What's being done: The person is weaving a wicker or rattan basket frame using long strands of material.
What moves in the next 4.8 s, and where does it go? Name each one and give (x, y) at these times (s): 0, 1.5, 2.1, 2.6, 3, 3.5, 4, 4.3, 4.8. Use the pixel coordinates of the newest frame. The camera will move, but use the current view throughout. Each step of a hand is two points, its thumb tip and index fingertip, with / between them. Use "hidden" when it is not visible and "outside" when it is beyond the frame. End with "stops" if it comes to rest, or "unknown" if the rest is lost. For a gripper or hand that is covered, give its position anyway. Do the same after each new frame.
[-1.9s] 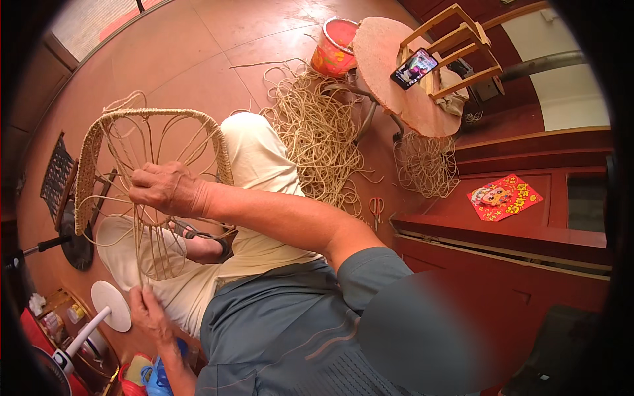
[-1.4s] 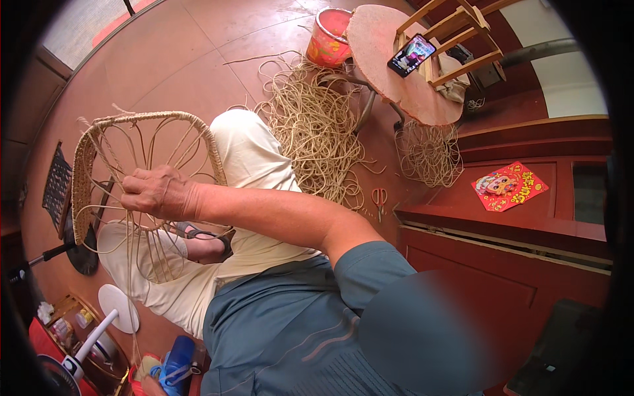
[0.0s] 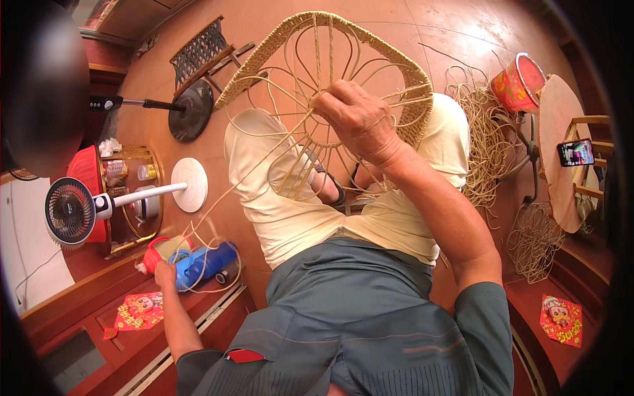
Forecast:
long rattan weaving strand: (226, 193) (303, 91) (284, 60) (265, 98) (268, 106) (273, 98) (298, 117) (299, 118) (297, 110)
left hand: (171, 259)/(167, 258) (299, 81)/(286, 81) (273, 5)/(257, 2) (303, 120)/(281, 97) (332, 112)/(323, 93) (310, 115)/(301, 109) (307, 120)/(293, 114) (314, 122)/(301, 119) (308, 112)/(295, 119)
right hand: (320, 111)/(321, 105) (326, 104)/(320, 95) (341, 108)/(324, 102) (345, 102)/(323, 98) (343, 105)/(324, 99) (330, 108)/(313, 103) (311, 109)/(309, 98) stops

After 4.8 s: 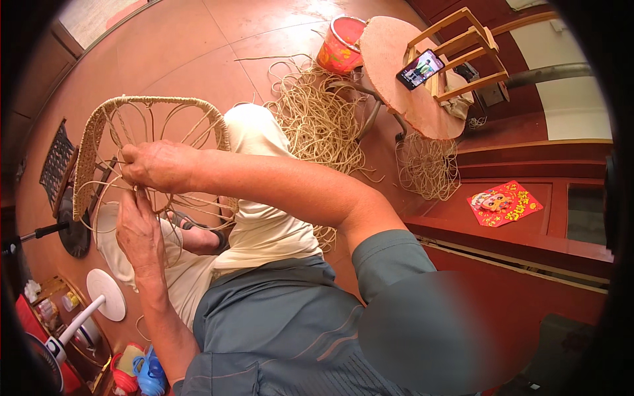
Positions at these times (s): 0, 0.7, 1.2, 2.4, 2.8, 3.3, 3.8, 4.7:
long rattan weaving strand: (134, 190) (129, 190) (139, 204) (118, 204) (107, 264) (130, 277) (112, 209) (132, 181)
left hand: (141, 188)/(138, 198) (131, 194)/(136, 208) (139, 218)/(144, 234) (163, 253)/(153, 239) (113, 302)/(116, 299) (92, 340)/(91, 337) (111, 249)/(96, 227) (128, 181)/(125, 177)

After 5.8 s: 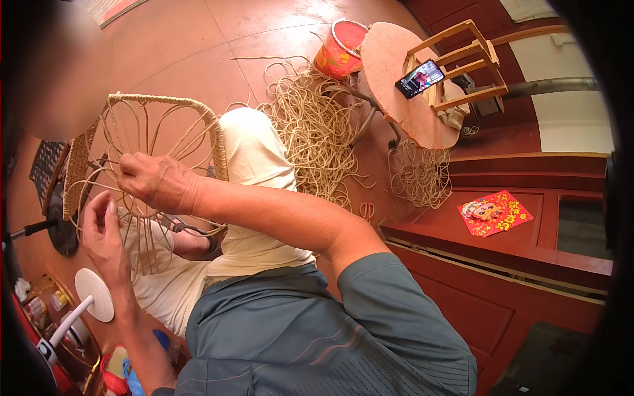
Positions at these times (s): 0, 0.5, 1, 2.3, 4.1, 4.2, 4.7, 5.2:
long rattan weaving strand: (104, 190) (100, 182) (103, 183) (108, 200) (118, 208) (117, 231) (128, 289) (115, 229)
left hand: (114, 202)/(109, 190) (121, 185)/(108, 165) (130, 180)/(119, 166) (145, 191)/(138, 196) (108, 212)/(124, 213) (108, 250)/(120, 257) (128, 376)/(129, 379) (107, 294)/(101, 290)
right hand: (137, 188)/(132, 183) (136, 186)/(130, 178) (137, 192)/(133, 182) (146, 176)/(139, 172) (134, 194)/(131, 190) (134, 192)/(128, 188) (147, 190)/(134, 188) (141, 173)/(137, 166)

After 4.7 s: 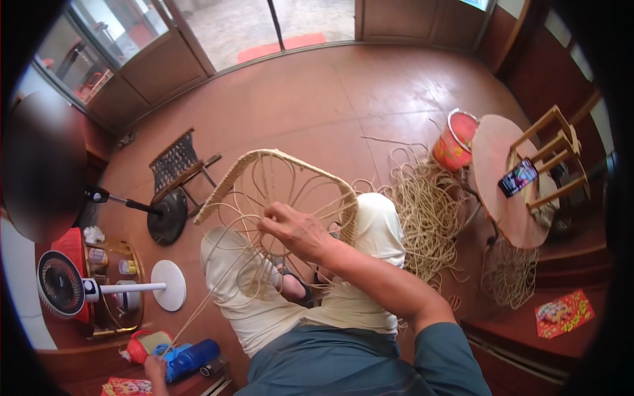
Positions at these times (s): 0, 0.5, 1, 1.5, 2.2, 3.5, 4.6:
long rattan weaving strand: (206, 299) (231, 250) (230, 259) (229, 246) (240, 202) (232, 215) (226, 218)
left hand: (160, 359)/(158, 360) (191, 293)/(187, 287) (218, 294)/(217, 291) (210, 270)/(202, 252) (232, 197)/(229, 192) (238, 226)/(233, 226) (264, 233)/(258, 239)
right hand: (273, 231)/(262, 226) (271, 216)/(270, 210) (270, 220)/(271, 215) (269, 220)/(270, 215) (264, 226)/(259, 223) unknown

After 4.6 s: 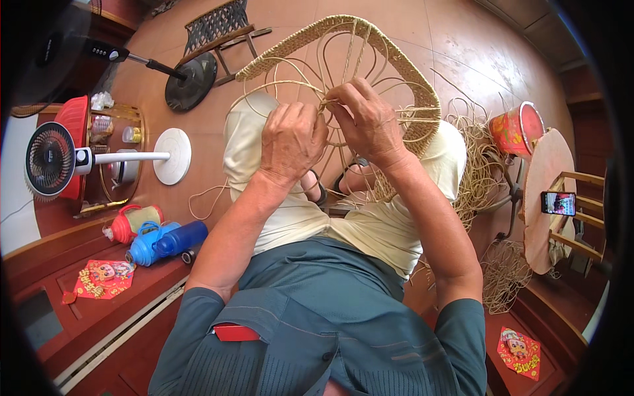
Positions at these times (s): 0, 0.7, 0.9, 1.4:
long rattan weaving strand: (282, 83) (324, 118) (328, 111) (319, 132)
left hand: (321, 117)/(311, 121) (337, 145)/(334, 147) (345, 138)/(340, 143) (311, 148)/(309, 152)
right hand: (334, 104)/(335, 99) (339, 107)/(334, 103) (352, 113)/(339, 104) (340, 116)/(331, 108)

